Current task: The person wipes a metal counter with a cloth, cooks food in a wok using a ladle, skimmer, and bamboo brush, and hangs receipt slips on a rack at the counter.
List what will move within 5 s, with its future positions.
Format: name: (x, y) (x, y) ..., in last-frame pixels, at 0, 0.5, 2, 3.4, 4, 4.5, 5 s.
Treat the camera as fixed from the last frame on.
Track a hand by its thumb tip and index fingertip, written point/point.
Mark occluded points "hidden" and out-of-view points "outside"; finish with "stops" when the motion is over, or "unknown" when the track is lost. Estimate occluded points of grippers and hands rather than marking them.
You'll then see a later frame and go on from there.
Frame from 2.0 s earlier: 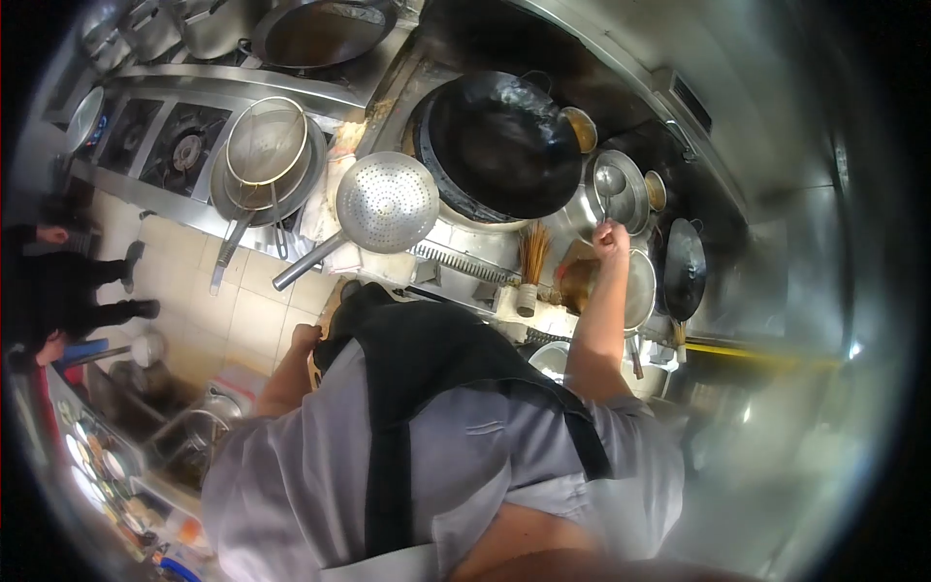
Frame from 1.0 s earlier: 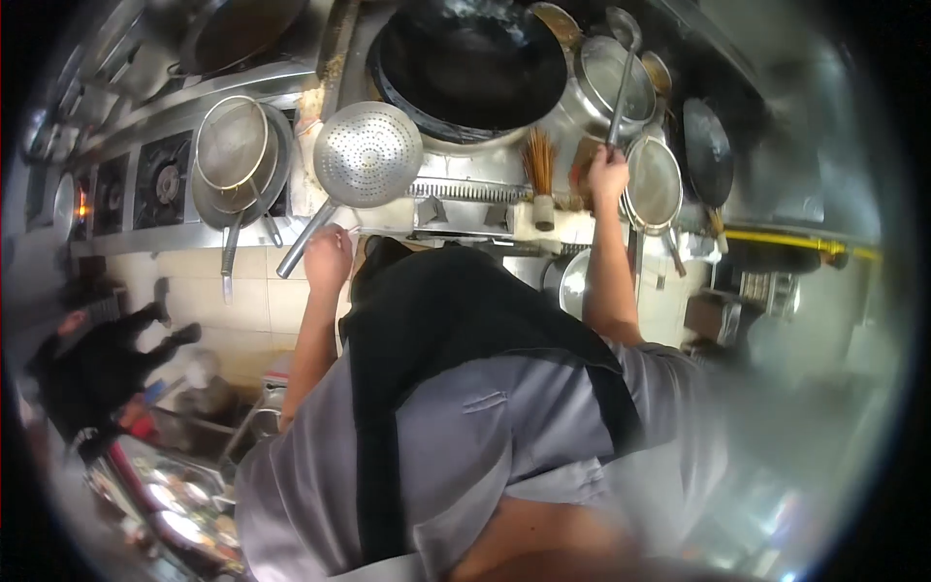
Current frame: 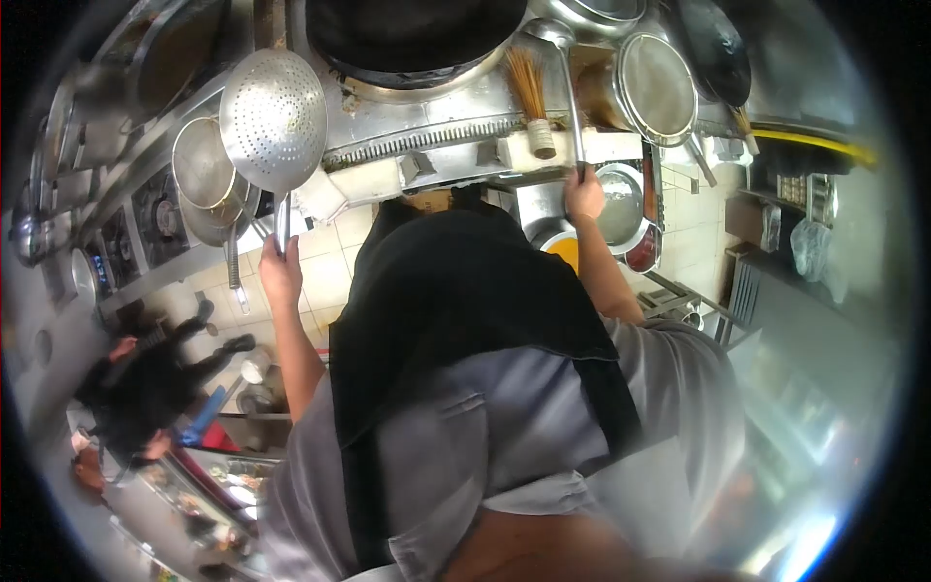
perforated steel skimmer: (276, 138) (229, 141) (227, 147) (254, 136) (246, 133) (252, 129) (263, 129)
bamboo wok brush: (532, 105) (530, 97) (318, 100) (355, 143) (395, 132) (385, 139) (371, 124)
left hand: (295, 238)/(282, 238) (244, 245)/(231, 242) (240, 249)/(226, 244) (266, 240)/(252, 236) (258, 238)/(242, 233) (263, 234)/(245, 228) (274, 229)/(254, 226)
right hand: (574, 169)/(583, 165) (531, 135)/(552, 124) (332, 111)/(329, 107) (379, 142)/(381, 141) (423, 135)/(417, 128) (395, 130)/(399, 130) (390, 132)/(390, 131)

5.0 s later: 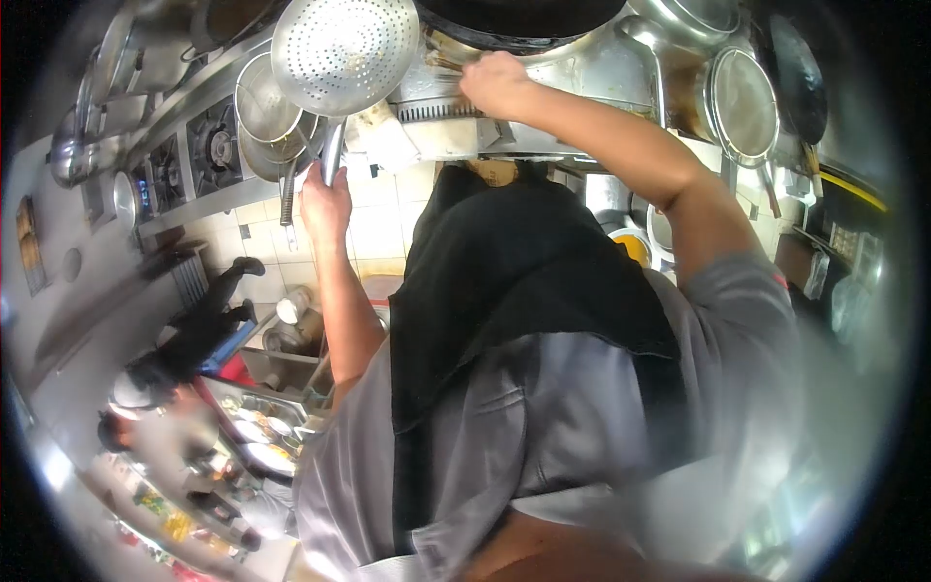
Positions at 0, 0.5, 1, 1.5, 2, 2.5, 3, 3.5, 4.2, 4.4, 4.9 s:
steel ladle with wooden grip: (660, 90) (660, 90) (660, 90) (660, 90) (660, 90) (660, 90) (660, 90) (660, 90) (670, 130) (685, 113) (643, 95)
perforated steel skimmer: (343, 67) (370, 74) (404, 92) (403, 89) (398, 89) (414, 87) stops
bamboo wok brush: (460, 80) (555, 92) (594, 100) (607, 101) (617, 103) (627, 103) (649, 104) (655, 105) (658, 98) (652, 68) (729, 40)
left hand: (342, 170)/(320, 165) (376, 171)/(359, 169) (396, 173)/(382, 173) (388, 171)/(374, 168) (388, 176)/(364, 169) (443, 151)/(432, 135) (595, 171)/(591, 166) (655, 207)/(662, 202) (667, 192)/(666, 187) (685, 190)/(688, 184) (653, 133)/(663, 117)
right hand: (481, 91)/(480, 91) (579, 92)/(572, 89) (621, 109)/(613, 102) (632, 112)/(623, 104) (642, 119)/(635, 107) (646, 112)/(639, 103) (664, 103)/(658, 99) (666, 98)/(664, 95) (667, 82)/(667, 79) (672, 59)/(664, 61) (767, 51)/(757, 45)

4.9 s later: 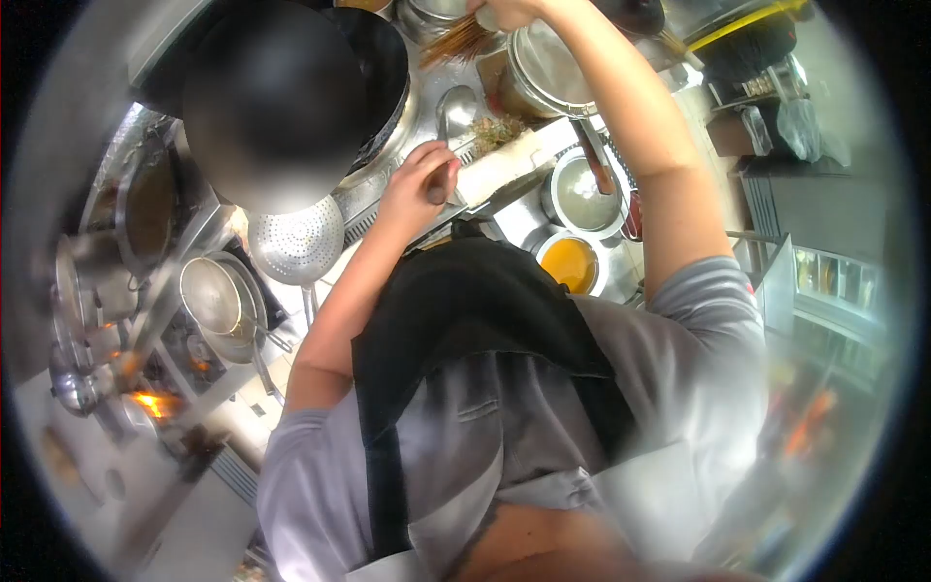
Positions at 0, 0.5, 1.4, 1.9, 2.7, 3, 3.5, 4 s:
steel ladle with wooden grip: (444, 143) (406, 171) (370, 203) (357, 202) (360, 195) stops
bamboo wok brush: (464, 38) (496, 105) (477, 136) (472, 133) (466, 142) (471, 131) (463, 133) (461, 123)
left hand: (457, 174)/(453, 156) (421, 219)/(415, 209) (371, 225)/(364, 217) (358, 223)/(347, 216) (352, 218)/(346, 205) stops
right hand: (496, 13)/(492, 14) (508, 127)/(516, 119) (490, 133)/(491, 140) (485, 129)/(484, 134) (477, 140)/(478, 146) (484, 126)/(484, 133) (481, 125)/(474, 132) (478, 114)/(473, 120)

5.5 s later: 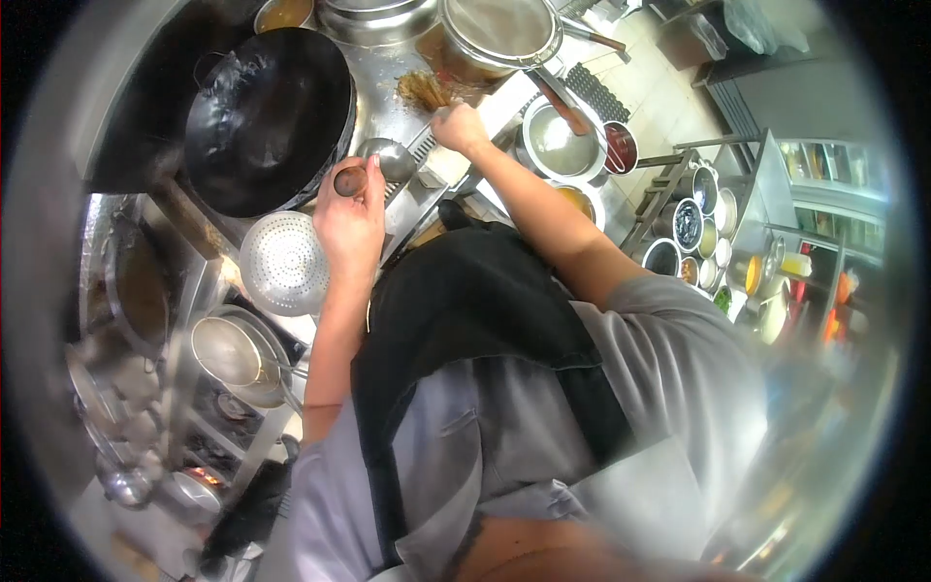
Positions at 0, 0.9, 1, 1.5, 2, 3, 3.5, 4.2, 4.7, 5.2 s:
steel ladle with wooden grip: (371, 166) (395, 126) (392, 123) (393, 113) (376, 117) (385, 123) (387, 118) (388, 115) (395, 95) (374, 111)
bamboo wok brush: (431, 96) (426, 62) (419, 68) (425, 96) (451, 96) (432, 73) (391, 65) (410, 67) (414, 106) (420, 75)
left hand: (376, 162)/(364, 165) (396, 117)/(380, 128) (398, 113)/(382, 123) (390, 103)/(373, 105) (372, 100)/(361, 109) (388, 103)/(371, 119) (386, 98)/(372, 119) (386, 95)/(374, 111) (394, 53)/(386, 78) (367, 79)/(365, 110)
right hand: (436, 118)/(452, 123) (423, 66)/(435, 65) (426, 72)/(435, 70) (430, 111)/(446, 113) (474, 100)/(462, 105) (429, 89)/(442, 94) (409, 76)/(407, 66) (431, 78)/(428, 68) (425, 115)/(435, 113) (431, 82)/(440, 76)

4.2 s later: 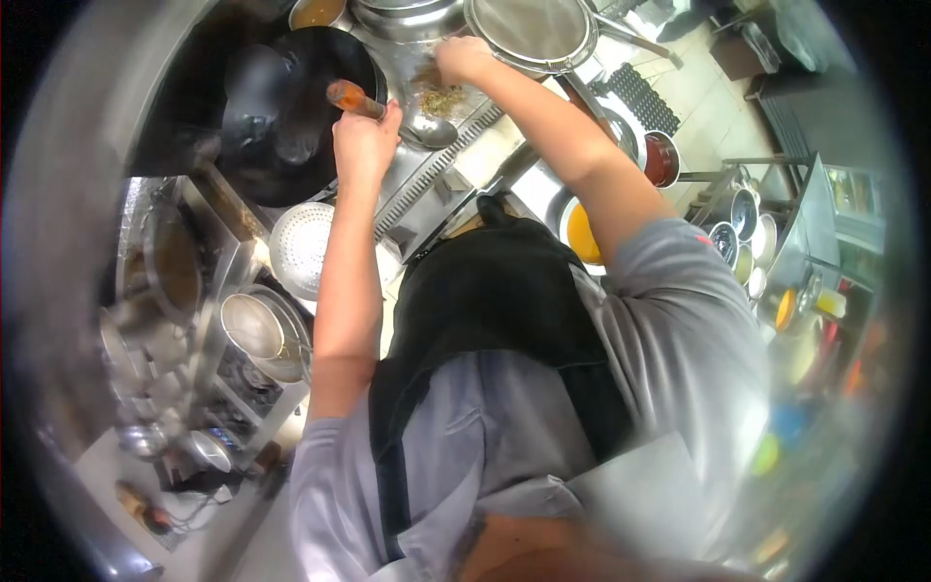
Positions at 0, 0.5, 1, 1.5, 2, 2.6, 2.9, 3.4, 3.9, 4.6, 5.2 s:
steel ladle with wooden grip: (400, 124) (408, 103) (386, 119) (385, 123) (375, 158) (365, 183) (332, 190) (315, 174) (321, 174) (327, 179) (315, 221)
bamboo wok brush: (433, 70) (438, 109) (445, 78) (425, 123) (441, 93) (450, 50) (453, 49) (439, 123) (436, 116) (463, 86) (444, 97)
left hand: (397, 104)/(387, 119) (406, 61)/(399, 85) (378, 88)/(379, 118) (371, 91)/(374, 118) (360, 140)/(361, 147) (323, 227)/(332, 214) (287, 262)/(295, 245) (266, 251)/(275, 231) (268, 247)/(274, 228) (273, 245)/(281, 228) (284, 247)/(289, 235)
right hand: (454, 81)/(452, 71) (448, 119)/(460, 116) (456, 85)/(467, 79) (450, 120)/(444, 109) (478, 96)/(457, 81) (484, 77)/(482, 49) (481, 70)/(482, 45) (467, 133)/(458, 113) (452, 121)/(456, 109) (482, 94)/(484, 87) (448, 113)/(458, 110)

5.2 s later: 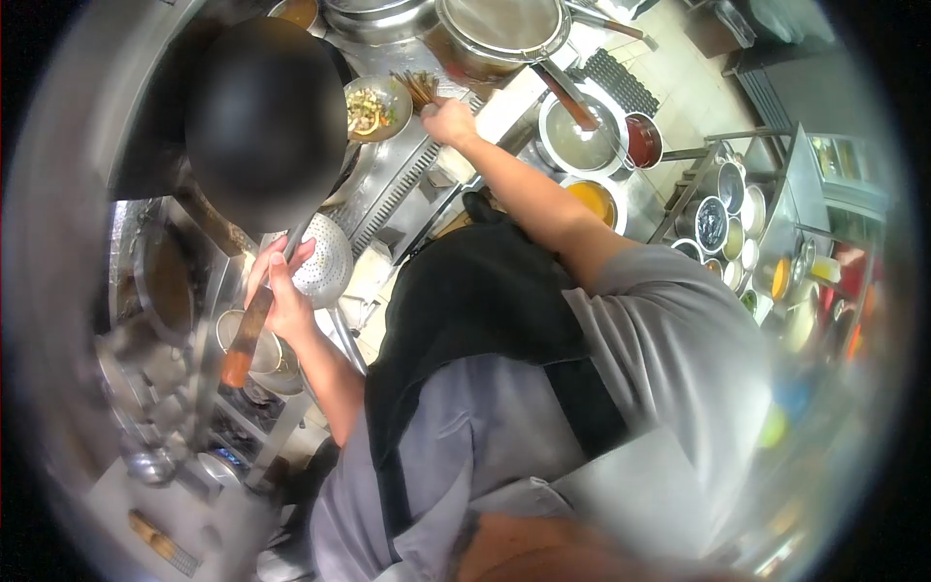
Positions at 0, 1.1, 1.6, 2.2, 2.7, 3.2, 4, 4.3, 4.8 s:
steel ladle with wooden grip: (303, 226) (376, 188) (365, 174) (374, 184) (369, 170) (370, 175) (380, 139) (389, 118) (387, 109)
bamboo wok brush: (422, 95) (394, 75) (404, 83) (417, 94) (409, 96) (424, 88) (446, 85) (434, 91) (431, 82)
left hand: (273, 254)/(278, 243) (365, 199)/(366, 195) (358, 170)/(359, 173) (360, 177)/(361, 178) (355, 155)/(359, 166) (356, 168)/(360, 174) (376, 125)/(373, 132) (387, 95)/(380, 102) (382, 70)/(378, 98)
right hand: (427, 110)/(437, 106) (406, 83)/(415, 71) (427, 94)/(428, 82) (440, 109)/(449, 97) (426, 97)/(427, 85) (445, 86)/(440, 75) (460, 93)/(465, 88) (452, 99)/(457, 97) (451, 85)/(452, 80)

